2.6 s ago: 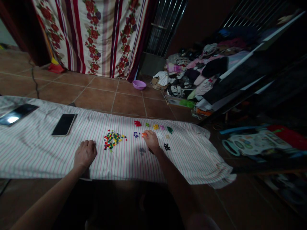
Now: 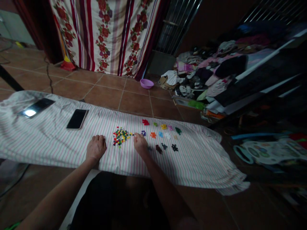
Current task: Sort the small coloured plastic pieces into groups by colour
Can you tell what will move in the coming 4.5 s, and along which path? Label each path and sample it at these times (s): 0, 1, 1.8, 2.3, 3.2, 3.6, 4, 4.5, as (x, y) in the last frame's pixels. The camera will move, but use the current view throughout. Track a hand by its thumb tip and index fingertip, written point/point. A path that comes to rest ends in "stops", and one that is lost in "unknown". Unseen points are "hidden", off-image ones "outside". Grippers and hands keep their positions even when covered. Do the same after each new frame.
small black plastic piece: hidden hidden (135, 142) (149, 149) (163, 152) (176, 150) (177, 151) hidden
right hand: (136, 137)/(134, 134) (130, 139)/(131, 137) (137, 146)/(135, 142) (152, 153)/(150, 149) (165, 155)/(163, 152) (179, 154)/(178, 150) stops

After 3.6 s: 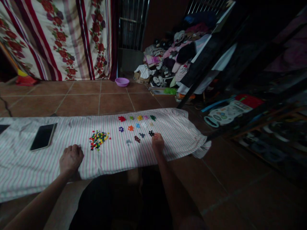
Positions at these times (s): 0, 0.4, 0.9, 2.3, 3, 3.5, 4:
small red plastic piece: (110, 139) (110, 139) (110, 139) (110, 138) (112, 137) (116, 131) (126, 119)
right hand: (155, 137)/(154, 134) (155, 137)/(155, 136) (155, 137)/(154, 136) (111, 140)/(111, 139) (114, 140)/(112, 139) (118, 133)/(116, 131) (128, 120)/(126, 119)

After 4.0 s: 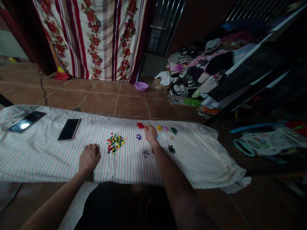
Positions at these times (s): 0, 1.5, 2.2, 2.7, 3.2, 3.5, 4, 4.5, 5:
small orange plastic piece: hidden hidden hidden hidden (117, 147) (117, 148) (125, 145) (149, 139) (151, 139)

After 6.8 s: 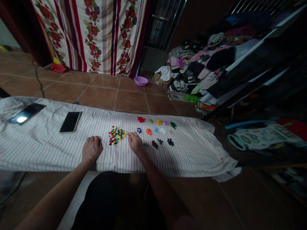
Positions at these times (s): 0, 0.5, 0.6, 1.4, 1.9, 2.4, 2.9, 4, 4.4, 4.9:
small yellow plastic piece: (127, 132) (126, 131) (126, 131) (156, 123) (159, 121) (158, 122) hidden hidden hidden hidden
right hand: (130, 137)/(127, 135) (128, 134)/(125, 132) (128, 134)/(125, 133) (157, 125)/(155, 123) (161, 121)/(159, 121) (161, 122)/(158, 122) (140, 127)/(136, 126) (127, 137)/(125, 135) (128, 137)/(126, 138) (131, 137)/(129, 136)

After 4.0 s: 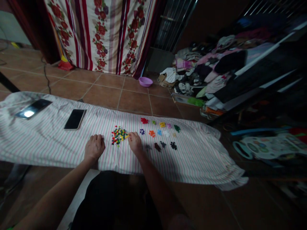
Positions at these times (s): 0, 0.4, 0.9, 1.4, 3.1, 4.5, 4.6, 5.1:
small yellow plastic piece: (128, 135) (129, 136) (132, 137) (150, 131) (164, 126) hidden hidden hidden
right hand: (130, 137)/(127, 136) (131, 138)/(129, 138) (134, 138)/(132, 137) (152, 133)/(148, 132) (166, 127)/(163, 123) (127, 139)/(124, 137) (127, 140)/(124, 138) (128, 139)/(126, 139)

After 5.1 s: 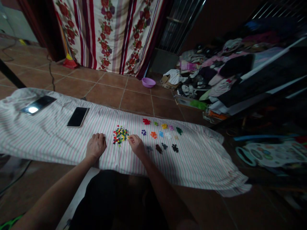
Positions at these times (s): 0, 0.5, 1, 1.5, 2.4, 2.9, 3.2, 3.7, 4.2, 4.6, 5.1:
small yellow plastic piece: (129, 137) (136, 136) (152, 133) (165, 129) (163, 127) hidden hidden hidden hidden hidden hidden
small yellow plastic piece: hidden hidden hidden hidden hidden hidden hidden (127, 137) (131, 137) (139, 135) (161, 129)
right hand: (129, 140)/(128, 139) (136, 138)/(135, 137) (153, 132)/(151, 133) (165, 130)/(164, 129) (164, 128)/(162, 127) (159, 126)/(156, 125) (138, 134)/(135, 134) (129, 139)/(127, 138) (133, 140)/(130, 138) (141, 138)/(138, 136) (161, 132)/(159, 129)

